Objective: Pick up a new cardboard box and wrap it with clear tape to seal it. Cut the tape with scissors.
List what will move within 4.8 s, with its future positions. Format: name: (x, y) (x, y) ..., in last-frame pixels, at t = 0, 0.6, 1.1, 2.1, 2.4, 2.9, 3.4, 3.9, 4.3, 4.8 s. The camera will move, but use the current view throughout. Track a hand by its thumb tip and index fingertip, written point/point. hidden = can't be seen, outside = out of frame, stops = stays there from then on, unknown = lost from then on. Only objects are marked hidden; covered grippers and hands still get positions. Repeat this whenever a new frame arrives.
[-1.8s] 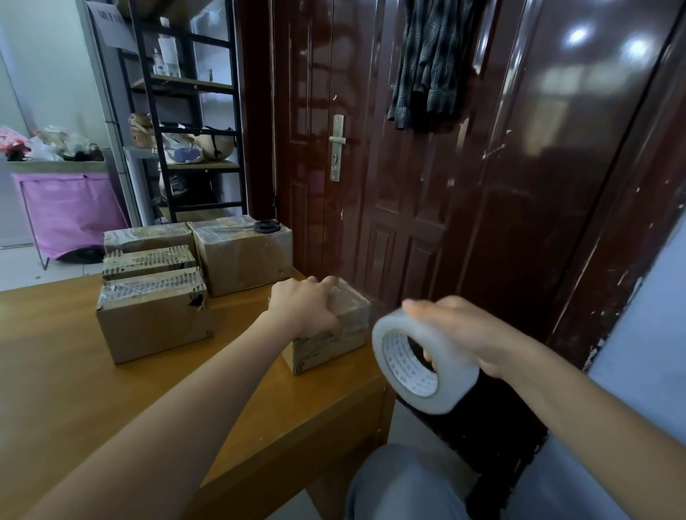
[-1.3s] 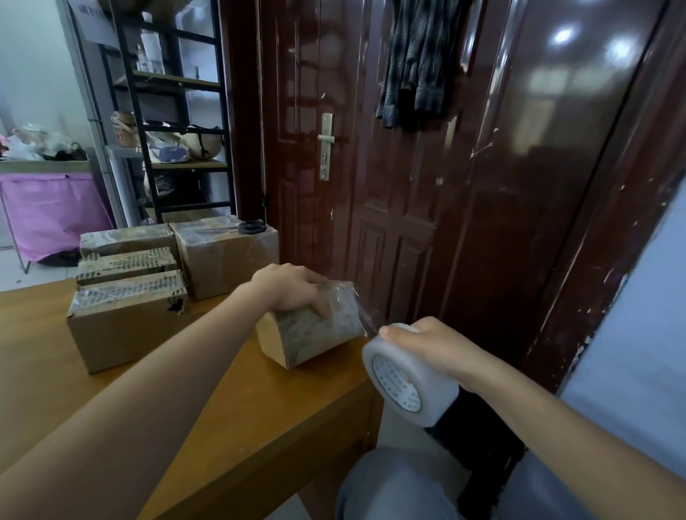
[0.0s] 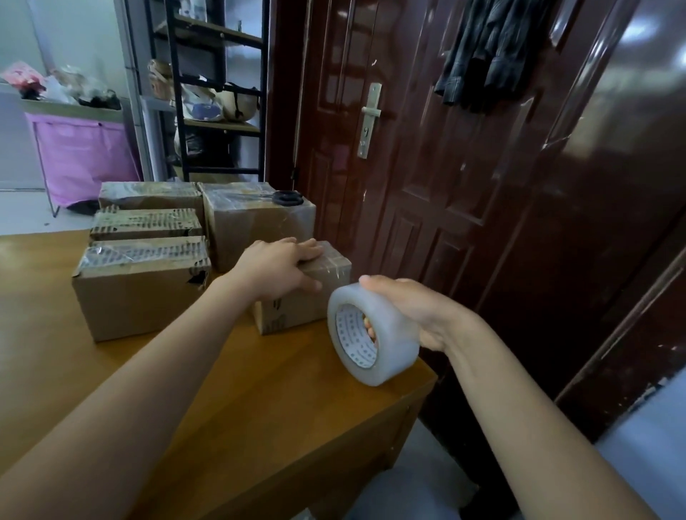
small cardboard box: (302, 289) (295, 284) (297, 276) (294, 283) (295, 282) stops
roll of clear tape: (371, 333) (372, 331) (377, 338) (356, 346) stops
black-handled scissors: (274, 197) (274, 197) (275, 197) (367, 235) (379, 248) (406, 268) (390, 274) stops
left hand: (323, 282)/(325, 241) (350, 275)/(321, 253) (354, 277)/(322, 245) (349, 281)/(348, 250) (343, 279)/(348, 248) (345, 279)/(348, 249) stops
right hand: (355, 281)/(348, 310) (337, 201)/(359, 216) (288, 199)/(289, 198) (357, 257)/(362, 252) (374, 266)/(385, 249) (416, 290)/(426, 253) (418, 292)/(409, 259) (415, 290)/(407, 264) (418, 291)/(409, 270) (414, 293)/(405, 274)

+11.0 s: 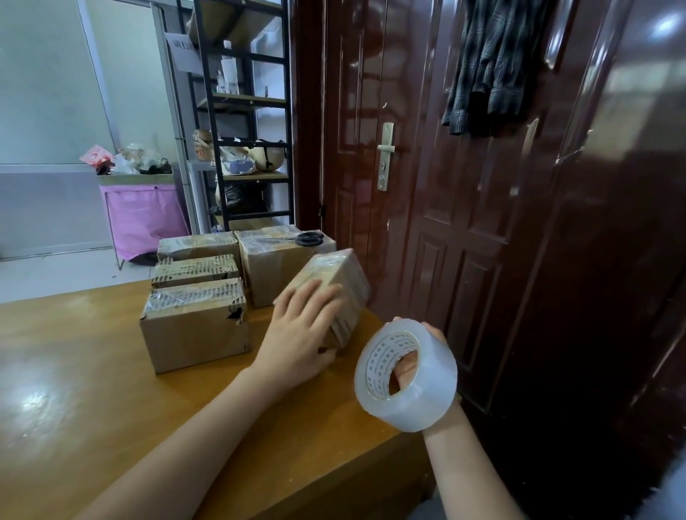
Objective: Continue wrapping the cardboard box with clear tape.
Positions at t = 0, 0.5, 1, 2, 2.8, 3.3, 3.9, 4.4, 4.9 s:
small cardboard box: hidden hidden (317, 320) (322, 319) (340, 346) stops
roll of clear tape: hidden hidden (420, 372) (425, 371) (513, 358) (457, 297) (377, 264) (471, 345) (462, 354)

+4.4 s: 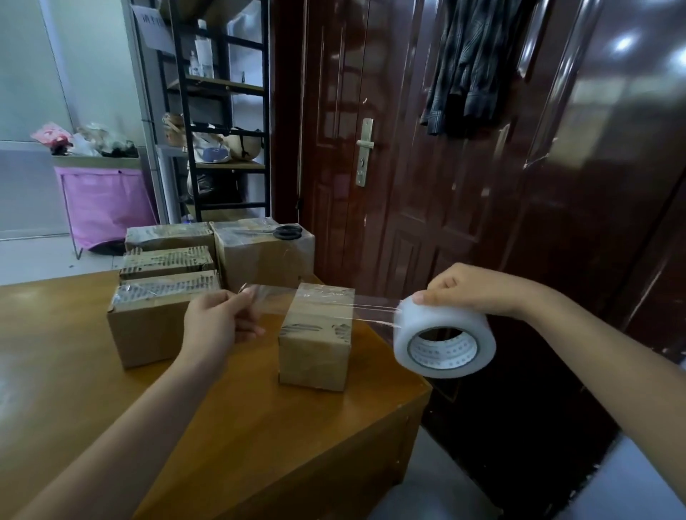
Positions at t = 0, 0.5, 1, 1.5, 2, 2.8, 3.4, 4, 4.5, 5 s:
small cardboard box: (317, 337) (317, 337) (317, 337) (327, 338) (333, 334) (314, 329) (298, 333) (313, 336) (341, 325) (319, 339)
roll of clear tape: (444, 338) (435, 347) (409, 358) (405, 355) (403, 357) (370, 290) (398, 325) (507, 380) (509, 338) (460, 354)
left hand: (250, 291)/(252, 309) (243, 304)/(248, 321) (282, 334)/(286, 334) (322, 311)/(328, 291) (352, 349)/(349, 332) (323, 324)/(305, 297) (301, 324)/(303, 293) (346, 368)/(317, 296) (352, 342)/(347, 276) (326, 361)/(315, 301)
right hand: (404, 299)/(450, 306) (398, 312)/(438, 320) (359, 336)/(385, 330) (353, 335)/(380, 326) (355, 334)/(379, 327) (386, 253)/(377, 268) (418, 285)/(415, 323) (456, 335)/(503, 351) (469, 289)/(511, 312) (414, 317)/(461, 318)

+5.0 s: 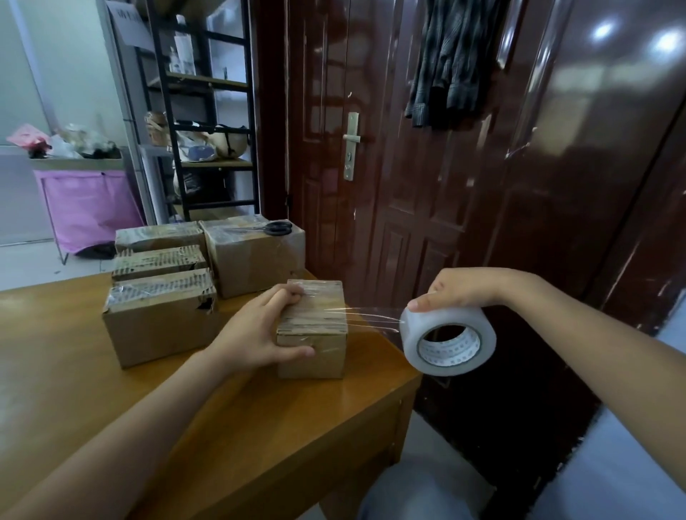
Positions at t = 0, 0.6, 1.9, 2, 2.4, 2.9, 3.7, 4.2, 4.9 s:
small cardboard box: (312, 329) (316, 332) (323, 334) (322, 333) (321, 336) (330, 321) (292, 331) (301, 326) (309, 328)
roll of clear tape: (447, 338) (449, 321) (396, 339) (395, 338) (394, 333) (383, 285) (298, 278) (449, 339) (473, 336)
left hand: (320, 350)/(307, 294) (320, 353)/(358, 294) (324, 367)/(318, 291) (318, 368)/(309, 297) (343, 354)/(342, 285) (349, 340)/(335, 271) (294, 336)/(289, 286) (298, 341)/(299, 287) (329, 356)/(345, 293)
right hand: (402, 304)/(448, 304) (405, 289)/(451, 286) (351, 309)/(390, 318) (345, 305)/(389, 305) (376, 268)/(377, 298) (386, 236)/(386, 258) (319, 233)/(320, 279) (409, 303)/(449, 309) (427, 305)/(471, 303)

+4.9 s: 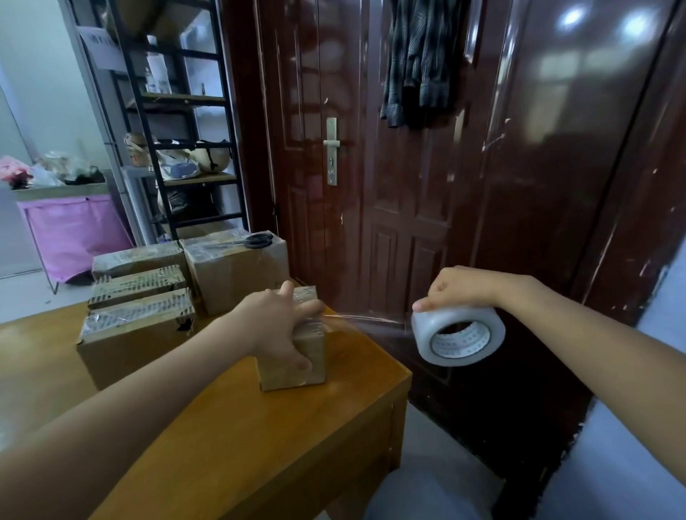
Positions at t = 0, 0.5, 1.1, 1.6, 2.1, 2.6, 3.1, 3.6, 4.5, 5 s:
small cardboard box: (293, 340) (294, 331) (289, 340) (297, 342) (308, 335) (293, 342) (291, 347) (293, 331) (275, 342) (280, 344)
roll of clear tape: (458, 333) (445, 331) (422, 346) (425, 338) (392, 319) (387, 339) (377, 344) (352, 293) (394, 323) (463, 346)
left hand: (314, 367)/(328, 301) (306, 357)/(304, 288) (300, 364)/(287, 305) (308, 359)/(336, 301) (308, 367)/(302, 298) (291, 376)/(278, 311) (324, 369)/(337, 291) (308, 344)/(297, 277) (280, 349)/(270, 295) (285, 354)/(315, 287)
right hand: (409, 306)/(452, 300) (401, 289)/(442, 296) (375, 312)/(417, 310) (380, 305)/(421, 303) (347, 282)/(388, 288) (354, 303)/(389, 307) (332, 309)/(374, 303) (350, 248)/(358, 267) (373, 279)/(391, 307) (417, 321)/(458, 313)

